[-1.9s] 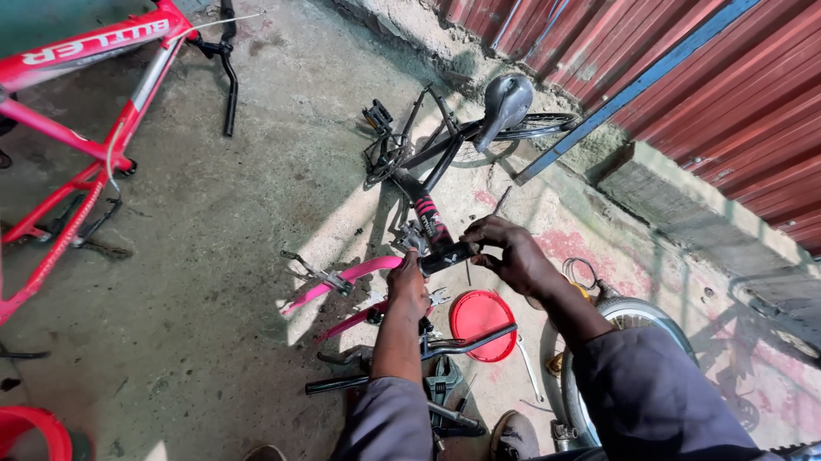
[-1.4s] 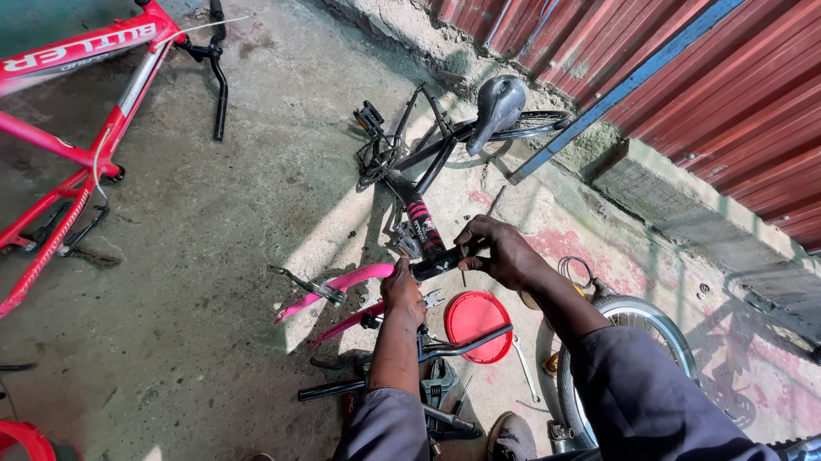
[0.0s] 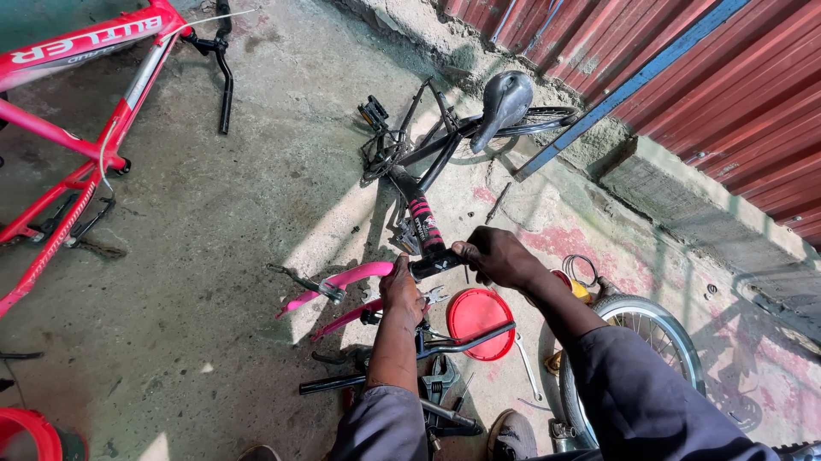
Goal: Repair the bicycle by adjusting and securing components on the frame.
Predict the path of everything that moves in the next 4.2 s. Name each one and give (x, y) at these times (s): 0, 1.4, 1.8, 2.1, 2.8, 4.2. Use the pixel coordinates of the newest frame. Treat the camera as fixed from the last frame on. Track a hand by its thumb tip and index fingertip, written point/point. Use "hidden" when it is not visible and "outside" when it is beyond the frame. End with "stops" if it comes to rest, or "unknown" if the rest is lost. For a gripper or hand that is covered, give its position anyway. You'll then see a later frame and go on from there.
right hand: (456, 244)/(469, 256) (465, 269)/(463, 242) (465, 271)/(462, 247) (454, 249)/(470, 260) (456, 264)/(464, 252) (460, 264)/(467, 247)

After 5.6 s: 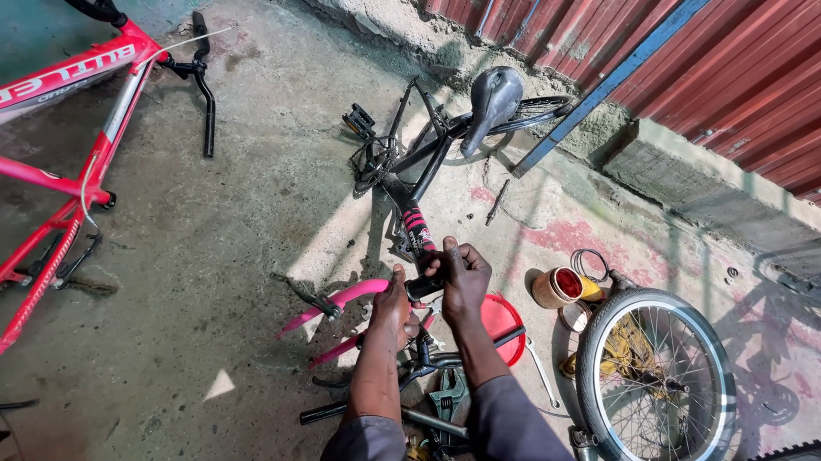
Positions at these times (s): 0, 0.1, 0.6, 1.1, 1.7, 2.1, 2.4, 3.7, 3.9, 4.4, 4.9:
small metal headset ring nut: (443, 273) (447, 274) (441, 274) (467, 270) stops
left hand: (396, 266)/(412, 295) (401, 261)/(416, 294) (401, 272)/(414, 294) (414, 265)/(420, 295) (420, 273)/(423, 291) (421, 272)/(424, 290) (419, 277)/(424, 294) stops
right hand: (446, 238)/(444, 261) (449, 246)/(450, 267) (451, 236)/(446, 259) (469, 246)/(464, 254) (454, 268)/(467, 265) (451, 262)/(473, 263) (453, 278)/(459, 261) (456, 270)/(468, 272) (452, 271)/(466, 274) (455, 275)/(467, 271) (459, 273)/(471, 270)

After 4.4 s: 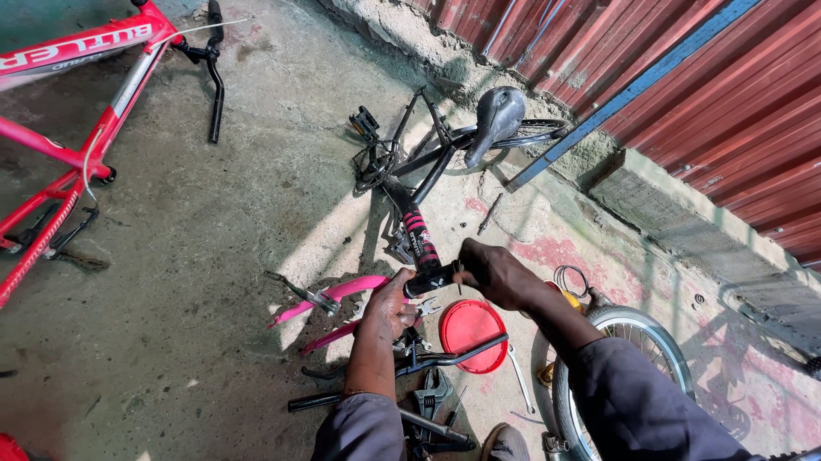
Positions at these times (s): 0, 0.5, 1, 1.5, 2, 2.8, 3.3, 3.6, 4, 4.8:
right hand: (451, 270)/(462, 267) (454, 268)/(465, 267) (470, 247)/(474, 266) (456, 283)/(461, 263) (455, 275)/(462, 261) (458, 287)/(459, 264) (455, 274)/(460, 268) (461, 283)/(455, 264) (459, 282)/(464, 269) (456, 273)/(463, 267)

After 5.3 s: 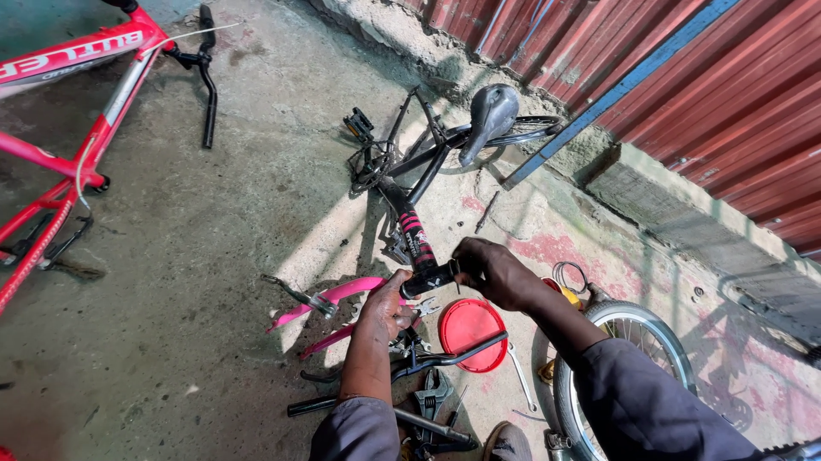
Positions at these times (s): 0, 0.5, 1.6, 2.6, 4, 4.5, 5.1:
left hand: (412, 276)/(415, 291) (413, 275)/(417, 292) (394, 277)/(401, 301) (417, 273)/(415, 289) stops
right hand: (451, 274)/(458, 267) (461, 279)/(461, 265) (478, 269)/(484, 278) (464, 269)/(456, 246) (465, 272)/(464, 259) (458, 261)/(469, 246) (465, 273)/(460, 256)

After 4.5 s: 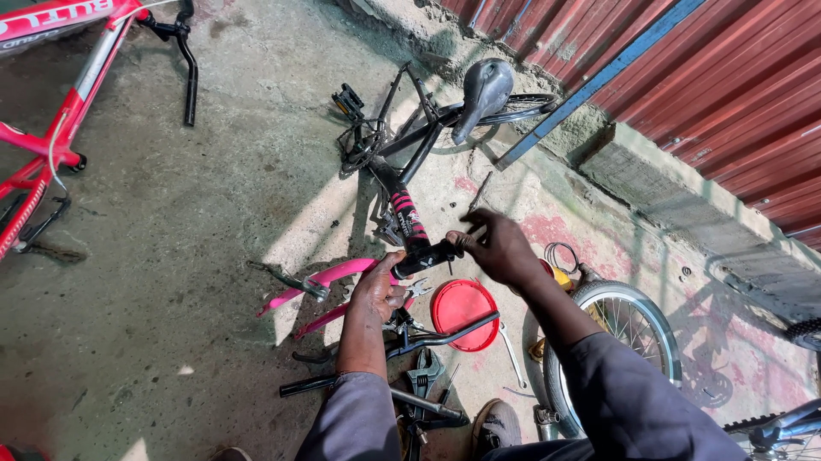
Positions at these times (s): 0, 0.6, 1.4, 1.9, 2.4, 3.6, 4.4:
dirty yellow rag: hidden hidden hidden hidden hidden outside (432, 366)
pink bicycle fork: (335, 273) (340, 272) (343, 273) (346, 271) (360, 308) stops
left hand: (403, 254)/(405, 271) (404, 254)/(406, 270) (403, 254)/(405, 270) (405, 253)/(407, 268) (372, 268)/(363, 281) (417, 352)/(414, 347) (350, 274)/(353, 269)
right hand: (445, 241)/(457, 227) (453, 254)/(448, 237) (452, 255)/(453, 243) (460, 258)/(453, 239) (460, 257)/(466, 233) (390, 434)/(401, 427) (409, 313)/(419, 302)

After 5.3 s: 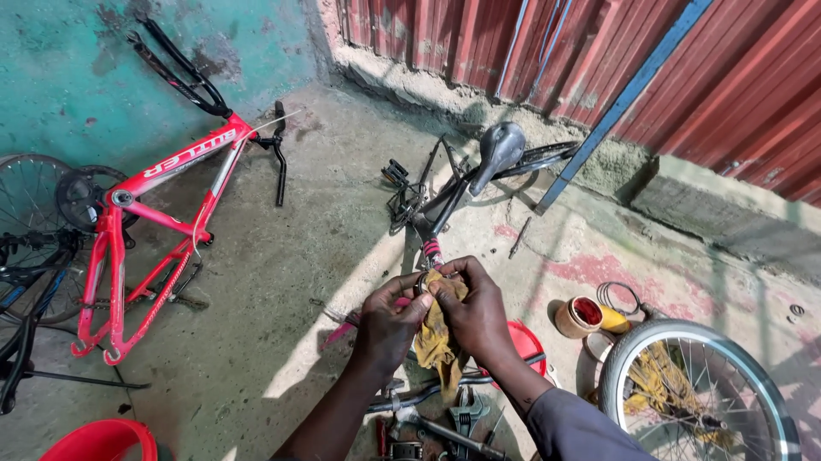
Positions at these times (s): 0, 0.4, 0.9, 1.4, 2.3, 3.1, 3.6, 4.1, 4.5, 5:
small metal headset ring nut: (422, 284) (422, 272) (433, 284) (432, 286) (422, 271) (429, 281) (437, 275) (439, 273) (431, 281) hidden
dirty yellow rag: (439, 333) (446, 324) (443, 322) (441, 308) (452, 308) (446, 312) (451, 328) (436, 339) (446, 293) (436, 367)
left hand: (431, 297)/(427, 278) (431, 292)/(423, 266) (433, 293)/(433, 277) (424, 283)/(440, 297) (419, 279)/(427, 263) (428, 285)/(438, 275) (433, 291)/(436, 266) (431, 289)/(437, 265) (435, 283)/(439, 289) (425, 278)/(431, 276)
right hand: (434, 285)/(440, 277) (432, 288)/(438, 283) (440, 283)/(440, 284) (432, 283)/(437, 288) (439, 280)/(442, 274) (434, 281)/(438, 278) (443, 277)/(448, 282) (445, 274)/(448, 275) (435, 281)/(442, 276) (417, 296)/(417, 305)

